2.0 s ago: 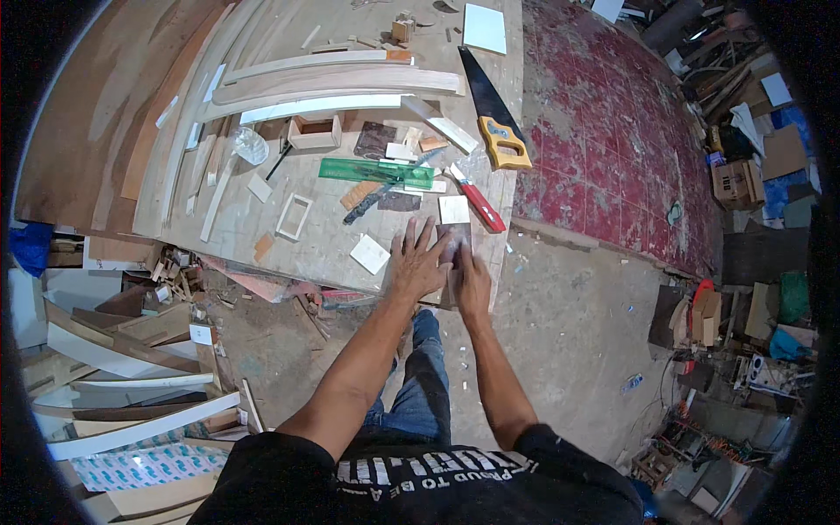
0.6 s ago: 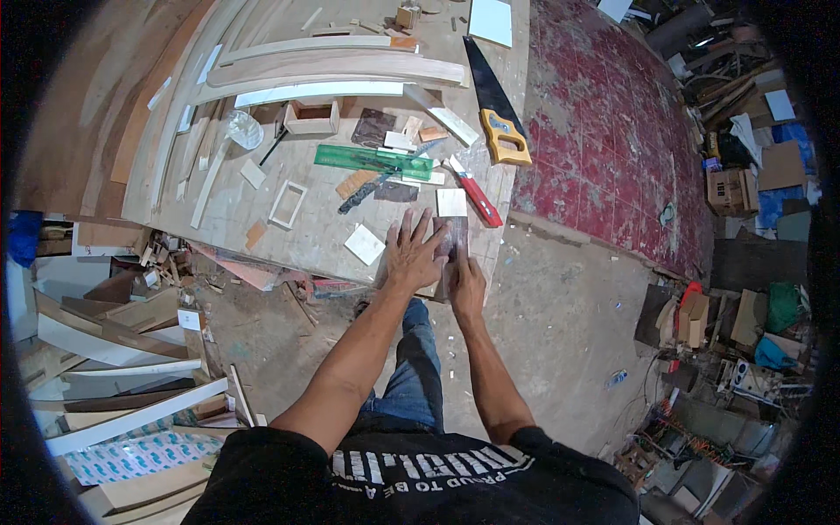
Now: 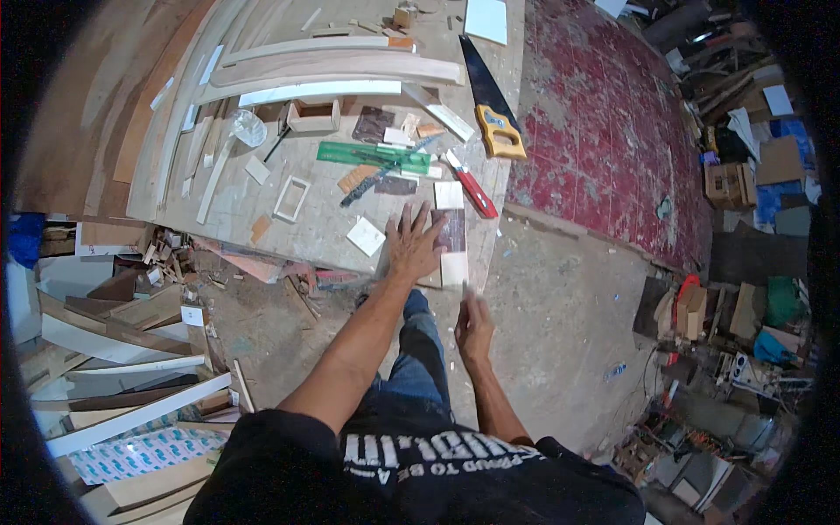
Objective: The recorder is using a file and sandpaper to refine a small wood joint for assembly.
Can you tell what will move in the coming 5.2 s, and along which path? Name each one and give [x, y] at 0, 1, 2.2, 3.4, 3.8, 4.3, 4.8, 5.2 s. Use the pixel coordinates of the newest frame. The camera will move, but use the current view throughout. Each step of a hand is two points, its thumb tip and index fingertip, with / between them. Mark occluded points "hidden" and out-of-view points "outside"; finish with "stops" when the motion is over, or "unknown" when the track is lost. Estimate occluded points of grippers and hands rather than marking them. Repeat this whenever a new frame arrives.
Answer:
narrow wood stick: [466, 291] [465, 232] [453, 243] hidden hidden hidden [455, 172] [465, 215]
left hand: [443, 251]/[445, 216] [414, 235]/[416, 212] [439, 245]/[439, 212] [441, 247]/[442, 212] [441, 249]/[440, 214] [441, 245]/[442, 210] [442, 246]/[436, 213] [428, 208]/[428, 193]
right hand: [465, 304]/[470, 284] [462, 253]/[474, 221] [455, 259]/[461, 232] [452, 249]/[459, 225] [449, 264]/[455, 243] [452, 237]/[458, 215] [458, 190]/[465, 167] [471, 219]/[471, 203]

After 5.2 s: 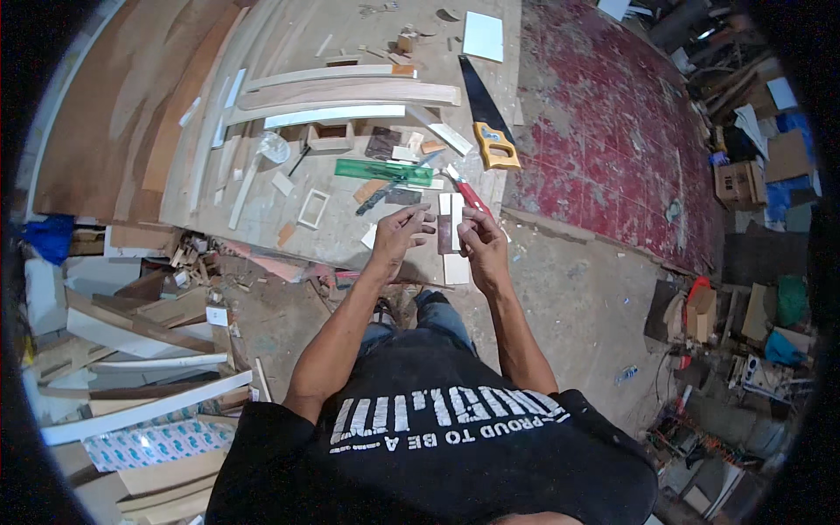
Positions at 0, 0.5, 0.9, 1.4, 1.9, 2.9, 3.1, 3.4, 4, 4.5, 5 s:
narrow wood stick: [455, 223] [363, 276] [337, 266] [340, 257] [335, 343] [352, 263] [365, 224] stops
flat pale wood strip: [427, 184] [427, 184] [416, 190] [409, 231] stops
small wood joint piece: hidden hidden hidden hidden hidden [444, 189] [462, 207] [478, 233] [419, 180] [431, 173] [412, 207]
left hand: [425, 218]/[426, 205] [346, 254]/[360, 256] [323, 254]/[331, 246] [334, 243]/[336, 238] [323, 334]/[319, 329] [357, 258]/[352, 246] [371, 227]/[368, 215] [378, 221]/[378, 208] [345, 292]/[339, 277] [365, 282]/[360, 274] [405, 205]/[412, 195]
right hand: [460, 227]/[460, 212] [445, 204]/[444, 194] [439, 201]/[441, 194] [435, 229]/[437, 217] [413, 196]/[411, 177] [443, 196]/[443, 180] [465, 209]/[465, 199] [483, 233]/[480, 224] [435, 188]/[426, 181] [429, 176]/[430, 177] [415, 217]/[415, 207]

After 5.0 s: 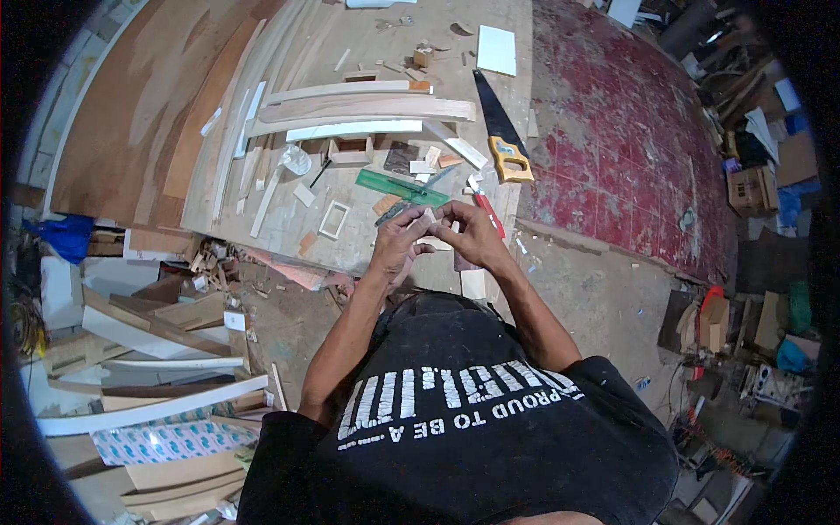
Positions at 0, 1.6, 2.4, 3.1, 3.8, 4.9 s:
small wood joint piece: [430, 219] [441, 225] [446, 240] [460, 242] [455, 256] hidden
left hand: [424, 218]/[431, 208] [435, 221]/[440, 207] [443, 241]/[444, 219] [460, 251]/[450, 222] [447, 265]/[441, 251] [409, 316]/[405, 308]
right hand: [433, 229]/[434, 220] [442, 247]/[445, 199] [447, 261]/[458, 207] [462, 270]/[468, 218] [459, 260]/[461, 262] [442, 271]/[447, 264]

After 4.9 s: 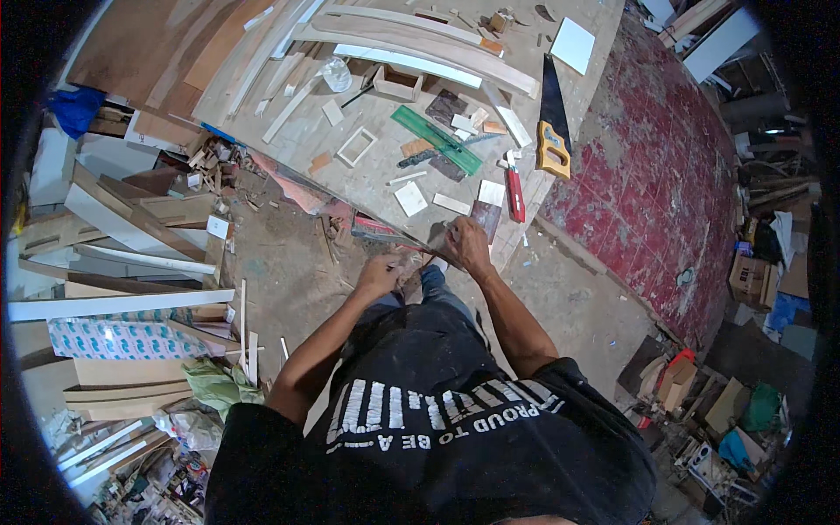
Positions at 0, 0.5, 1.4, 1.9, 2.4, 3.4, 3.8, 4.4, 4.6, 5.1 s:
small wood joint piece: hidden hidden [441, 227] [446, 230] [451, 185] [421, 213] [422, 235] [389, 242] [367, 247] [314, 212]
left hand: [402, 268]/[400, 259] [364, 290]/[366, 280] [441, 227]/[442, 223] [442, 229]/[444, 225] [434, 203]/[435, 179] [403, 211]/[417, 206] [416, 236]/[422, 231] [390, 246]/[395, 240] [367, 248]/[370, 243] [310, 217]/[313, 210]
right hand: [450, 234]/[458, 228] [448, 231]/[453, 225] [444, 235]/[449, 228] [445, 232]/[453, 226] [450, 189]/[457, 196] [426, 236]/[433, 209] [427, 249]/[430, 231] [399, 248]/[396, 246] [392, 239]/[392, 234] [441, 144]/[444, 139]

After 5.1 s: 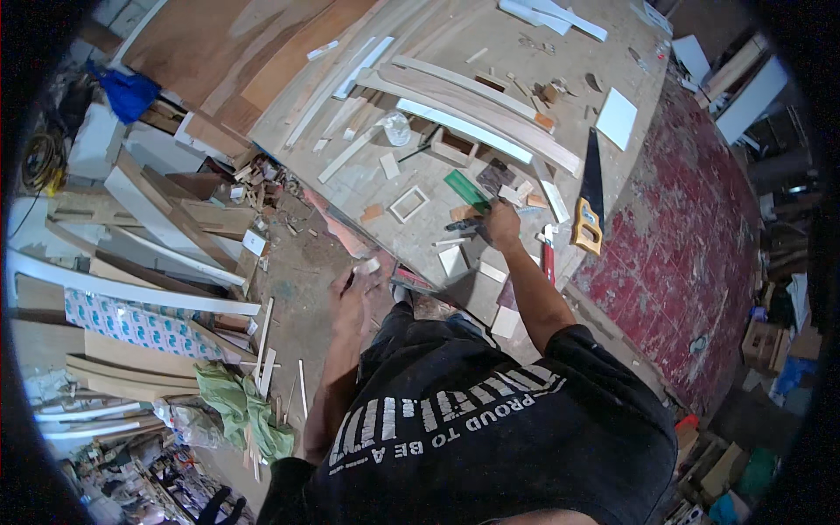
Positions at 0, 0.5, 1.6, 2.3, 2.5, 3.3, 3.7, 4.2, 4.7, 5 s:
small wood joint piece: [369, 266] [392, 180] [495, 187] [496, 196] [493, 196] [489, 208] [467, 226] [423, 261] [381, 257] [358, 260]
saw blade with wrapped handle: [469, 223] [469, 223] [469, 223] [469, 223] [469, 223] [469, 223] [469, 223] [469, 223] [500, 221] [502, 219]
black pencil: [483, 206] [467, 201] [521, 216] [524, 222] [510, 249] [514, 251] [507, 243] [456, 242] [496, 262] [496, 262]
left hand: [365, 270]/[368, 264] [387, 179]/[395, 178] [490, 183]/[498, 185] [490, 192]/[499, 196] [486, 193]/[497, 195] [483, 205]/[490, 205] [463, 226]/[468, 223] [421, 260]/[423, 257] [375, 260]/[381, 254] [354, 262]/[359, 257]
right hand: [488, 213]/[491, 207] [471, 210]/[472, 191] [509, 251]/[521, 220] [514, 255]/[523, 224] [506, 269]/[513, 240] [514, 256]/[514, 244] [508, 251]/[510, 240] [478, 250]/[482, 231] [469, 216]/[480, 215] [484, 209]/[502, 217]

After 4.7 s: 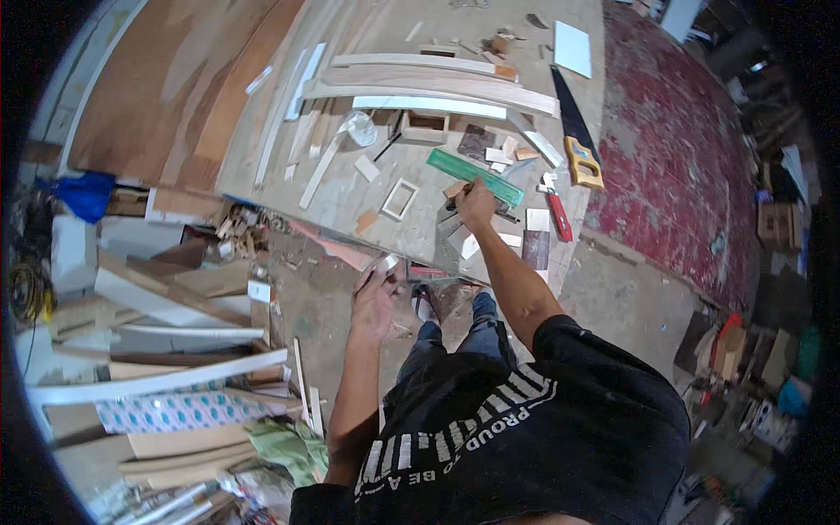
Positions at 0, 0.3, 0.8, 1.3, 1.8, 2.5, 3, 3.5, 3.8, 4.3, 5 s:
small wood joint piece: [387, 264] [364, 275] [409, 280] [451, 284] [488, 287] [542, 273] [539, 272] [540, 273] [538, 273] [536, 271] [536, 259]
saw blade with wrapped handle: [492, 184] [486, 211] [551, 298] [594, 287] [662, 287] [685, 305] [677, 303] [672, 325] [681, 341] [678, 336] [614, 288]
white board wrapped with sandpaper: [535, 249] [535, 249] [535, 249] [535, 248] [526, 196] stops
left hand: [381, 269]/[386, 260] [361, 279]/[365, 272] [416, 266]/[417, 264] [437, 280]/[437, 280] [489, 285]/[489, 286] [538, 271]/[534, 267] [537, 271]/[534, 266] [537, 272]/[536, 264] [536, 271]/[531, 260] [535, 273]/[535, 266] [532, 266]/[531, 260]
right hand: [459, 190]/[469, 185] [471, 178]/[492, 179] [487, 213]/[506, 203] [516, 286]/[543, 276] [534, 250]/[536, 248] [546, 280]/[546, 271] [545, 281]/[546, 273] [544, 282]/[545, 277] [544, 284]/[548, 278] [546, 285]/[551, 274] [542, 272]/[543, 260]

